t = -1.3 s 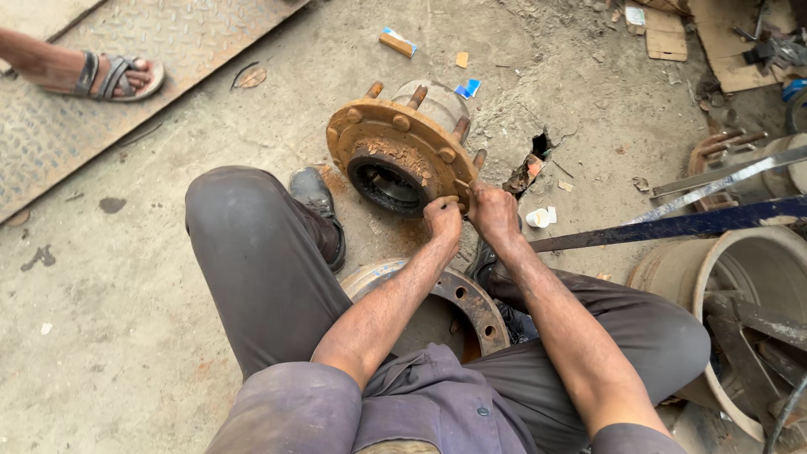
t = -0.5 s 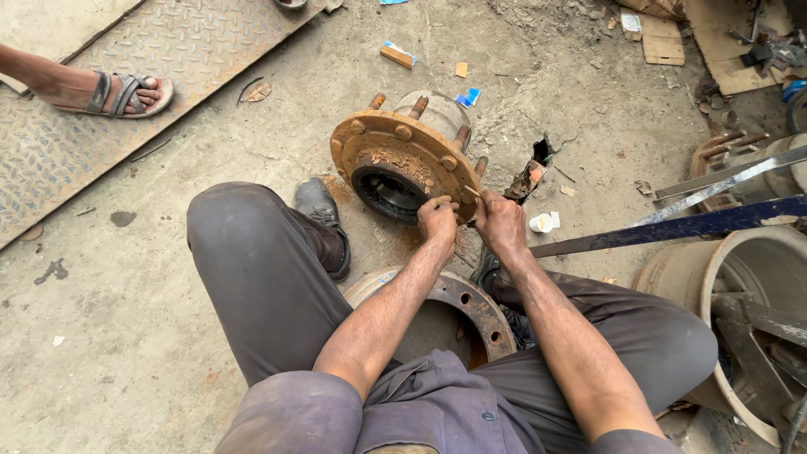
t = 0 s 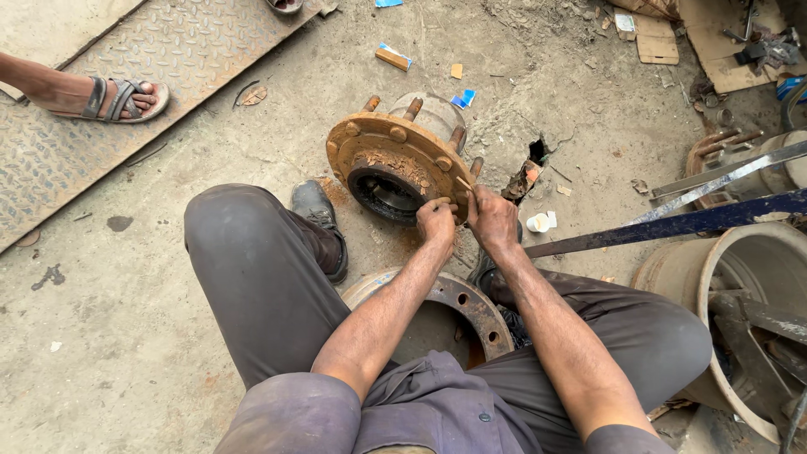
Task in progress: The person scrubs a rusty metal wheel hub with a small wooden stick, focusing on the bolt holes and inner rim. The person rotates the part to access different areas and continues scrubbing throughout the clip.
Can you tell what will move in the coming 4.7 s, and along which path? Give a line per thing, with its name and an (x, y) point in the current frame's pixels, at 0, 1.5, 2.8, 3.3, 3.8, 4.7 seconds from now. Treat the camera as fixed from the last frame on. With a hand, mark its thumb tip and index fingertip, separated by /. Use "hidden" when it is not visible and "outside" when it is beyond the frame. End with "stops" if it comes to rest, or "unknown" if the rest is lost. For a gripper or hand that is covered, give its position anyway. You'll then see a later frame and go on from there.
small flat wooden stick: (464, 184) (459, 194) (437, 180) (445, 181) (460, 179) (446, 151)
left hand: (445, 205)/(449, 201) (438, 203)/(442, 198) (429, 187)/(432, 186) (442, 185)/(443, 185) (430, 185)/(433, 179) (428, 182)/(421, 169)
right hand: (472, 192)/(475, 200) (469, 198)/(468, 202) (441, 192)/(448, 194) (454, 196)/(454, 192) (462, 178)/(465, 182) (463, 156)/(461, 161)

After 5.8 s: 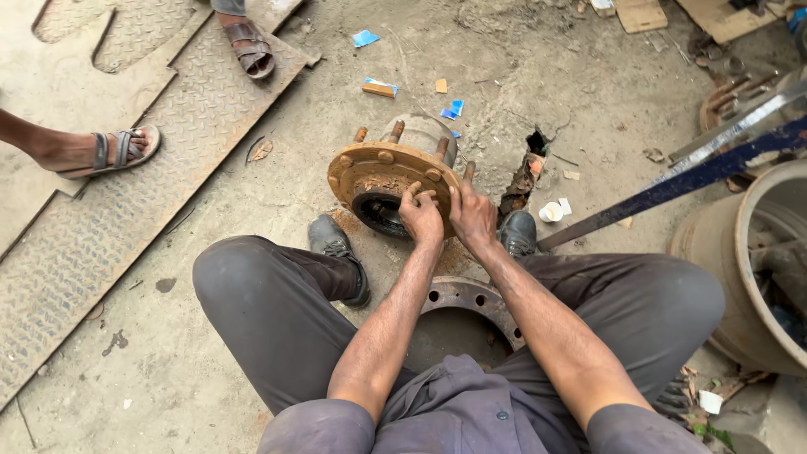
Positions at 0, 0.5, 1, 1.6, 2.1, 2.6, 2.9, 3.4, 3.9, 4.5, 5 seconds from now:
small flat wooden stick: (450, 182) (450, 190) (437, 183) (440, 181) (438, 185) (433, 185) stops
left hand: (425, 195)/(420, 182) (422, 195)/(418, 183) (431, 191)/(432, 188) (439, 186)/(435, 186) (433, 180)/(434, 184) (418, 182)/(421, 182) stops
right hand: (455, 189)/(462, 176) (455, 196)/(456, 201) (443, 190)/(444, 189) (444, 188)/(445, 188) (443, 194)/(442, 191) (439, 192)/(446, 181) (443, 185)/(440, 187) (439, 182)/(438, 183) (443, 188)/(443, 190) (440, 183)/(441, 184) (439, 180)/(439, 179)

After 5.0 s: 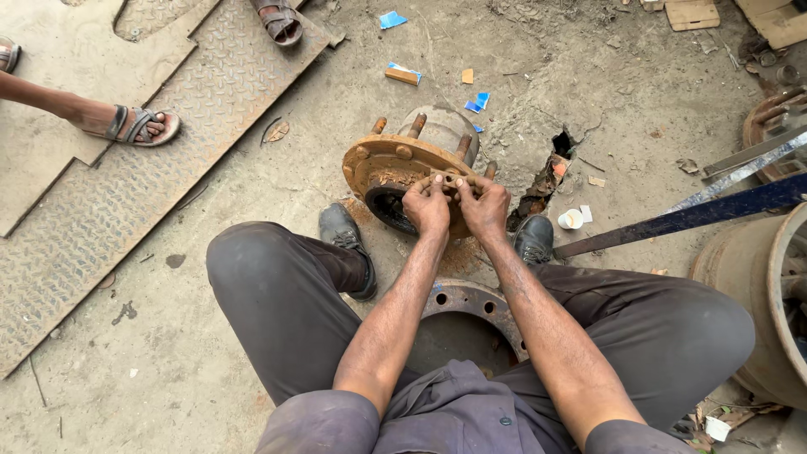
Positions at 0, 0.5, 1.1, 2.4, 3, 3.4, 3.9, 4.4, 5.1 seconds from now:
right hand: (461, 182)/(462, 180) (463, 182)/(465, 181) (460, 179)/(463, 175) (454, 179)/(457, 182) (455, 183)/(459, 185) (457, 179)/(456, 179) (454, 180)/(458, 180) (460, 185)/(457, 194) (469, 190)/(464, 201)

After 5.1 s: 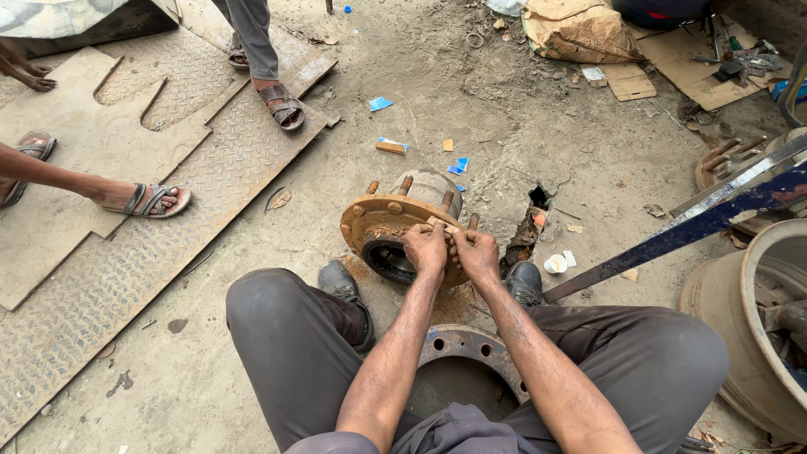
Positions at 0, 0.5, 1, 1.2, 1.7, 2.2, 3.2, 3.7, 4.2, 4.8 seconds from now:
small flat wooden stick: (443, 226) (450, 234) (458, 243) (458, 242) (478, 241) (474, 247) (476, 262) (472, 262) (471, 257) (466, 233)
left hand: (437, 226)/(436, 233) (445, 234)/(442, 241) (455, 242)/(453, 249) (436, 226)/(432, 228) (427, 223)/(407, 199) (427, 225)/(412, 204) (422, 217)/(412, 204) (422, 216)/(409, 205) (414, 213)/(404, 202) (412, 213)/(408, 192)
right hand: (457, 236)/(453, 246) (461, 247)/(465, 241) (462, 254)/(462, 254) (465, 239)/(466, 236) (480, 240)/(481, 241) (470, 249)/(460, 258) (477, 264)/(482, 260) (471, 259)/(468, 254) (469, 262)/(471, 254) (463, 237)/(471, 225)

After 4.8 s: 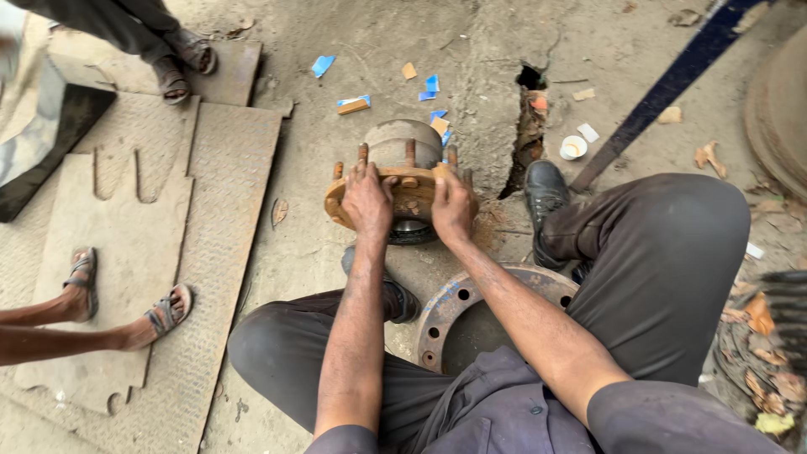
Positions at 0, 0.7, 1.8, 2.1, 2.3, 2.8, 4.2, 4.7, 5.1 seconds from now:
rusty metal wheel hub with studs: (400, 183) (398, 183) (397, 183) (394, 183) (394, 183) (394, 187) (395, 187) (398, 196) (384, 196)
small flat wooden stick: (443, 174) (473, 181) (469, 179) (468, 180) (474, 185) (466, 190) (461, 186) (450, 185) (428, 184)
left hand: (384, 181)/(369, 163) (381, 180)/(366, 160) (380, 179)/(369, 160) (376, 178)/(365, 159) (377, 180)/(365, 161) (381, 179)/(367, 165) (391, 175)/(378, 156) (392, 168)/(385, 162) (371, 165)/(363, 160)
right hand: (442, 180)/(444, 163) (470, 178)/(473, 167) (465, 182)/(470, 167) (467, 188)/(473, 172) (472, 187)/(473, 179) (465, 193)/(465, 188) (467, 189)/(463, 184) (455, 185)/(448, 182) (435, 183)/(431, 181)

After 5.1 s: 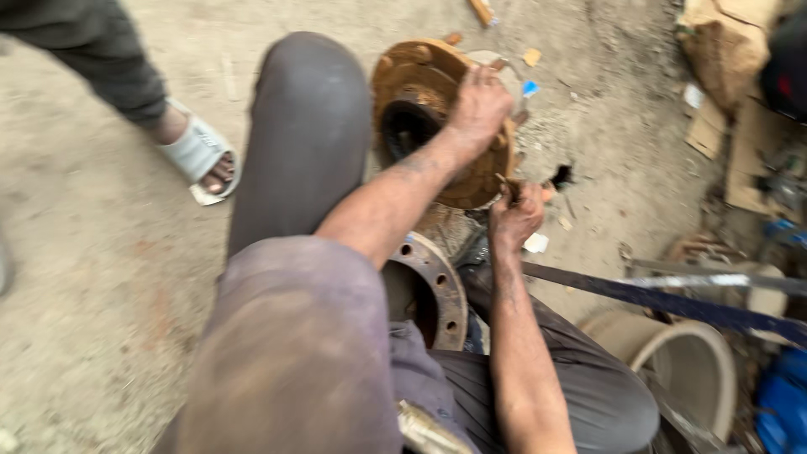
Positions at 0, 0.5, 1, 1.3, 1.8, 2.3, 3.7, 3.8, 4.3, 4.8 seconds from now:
rusty metal wheel hub with studs: (448, 124) (455, 118) (469, 118) (477, 119) (492, 115) (494, 117) (489, 114) stops
small flat wooden stick: (506, 183) (512, 183) (523, 199) (511, 207) (494, 207) (511, 204) (500, 201) (499, 198) (487, 201) (487, 207)
left hand: (487, 102)/(489, 91) (495, 111)/(501, 91) (488, 113)/(502, 88) (496, 113)/(507, 94) (509, 110)/(519, 84) (510, 108)/(522, 85) (505, 109)/(523, 81) (508, 106)/(526, 81) (506, 103)/(522, 80) (517, 104)/(525, 80)
right hand: (507, 188)/(512, 186) (516, 182)/(515, 181) (527, 201)/(526, 201) (508, 209)/(511, 213) (493, 213)/(497, 211) (513, 210)/(510, 207) (497, 204)/(493, 213) (496, 201)/(494, 209) (484, 205)/(486, 214) (489, 205)/(492, 212)

